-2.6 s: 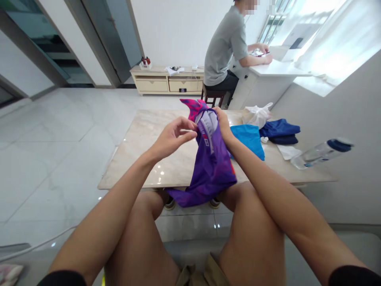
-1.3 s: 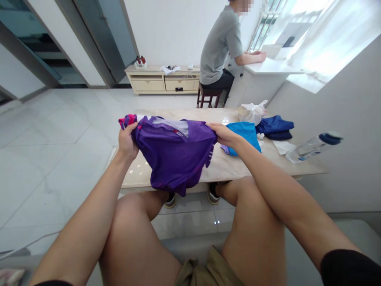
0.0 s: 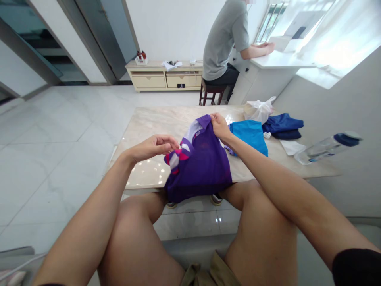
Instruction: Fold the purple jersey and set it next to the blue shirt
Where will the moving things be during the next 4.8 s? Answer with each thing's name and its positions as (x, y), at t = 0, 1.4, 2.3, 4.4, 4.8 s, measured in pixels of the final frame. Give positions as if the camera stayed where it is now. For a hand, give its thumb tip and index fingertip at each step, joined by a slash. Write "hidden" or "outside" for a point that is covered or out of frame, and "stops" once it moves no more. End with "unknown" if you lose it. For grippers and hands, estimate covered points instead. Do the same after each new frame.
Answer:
purple jersey: (199, 164) (189, 175) (186, 153) (180, 161) (180, 161)
left hand: (175, 142)/(174, 144) (144, 156)/(140, 143) (133, 128)/(131, 129) (123, 145)/(118, 146) (146, 128)/(143, 126)
right hand: (209, 116)/(207, 119) (250, 65)/(242, 84) (227, 105)/(233, 115) (222, 124)/(225, 123) (200, 118)/(199, 116)

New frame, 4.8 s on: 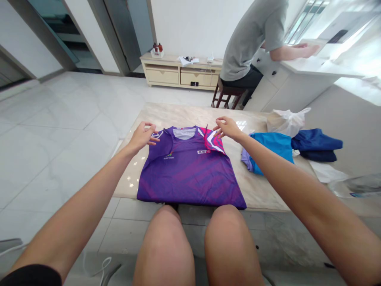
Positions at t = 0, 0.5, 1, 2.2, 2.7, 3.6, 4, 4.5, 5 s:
purple jersey: (188, 171) (188, 171) (193, 154) (194, 144) (194, 150) (191, 152) (197, 172) (188, 167) (189, 168)
left hand: (154, 129)/(151, 126) (165, 142)/(159, 136) (165, 108)/(162, 106) (169, 168)/(175, 158) (174, 172)/(179, 172) (230, 171)/(227, 166) (245, 201)/(241, 196) (187, 177)/(187, 175) (178, 159)/(170, 159)
right hand: (217, 124)/(216, 122) (207, 141)/(209, 130) (220, 107)/(218, 104) (224, 166)/(220, 159) (218, 175)/(214, 175) (229, 158)/(232, 158) (234, 164)/(237, 165) (194, 139)/(196, 142) (203, 165)/(206, 168)

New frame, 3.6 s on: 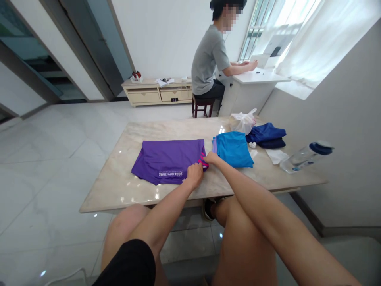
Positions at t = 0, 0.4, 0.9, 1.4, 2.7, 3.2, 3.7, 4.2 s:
purple jersey: (171, 160) (178, 176) (167, 173) (171, 174) (233, 151) (233, 151) (233, 151) hidden
left hand: (202, 170)/(201, 166) (213, 192)/(211, 189) (160, 179)/(162, 178) (157, 167)/(152, 169) (237, 134)/(236, 128) outside outside outside
right hand: (202, 159)/(205, 159) (205, 163)/(208, 163) (165, 148)/(168, 150) (178, 168)/(182, 170) (251, 177)/(248, 179) unknown

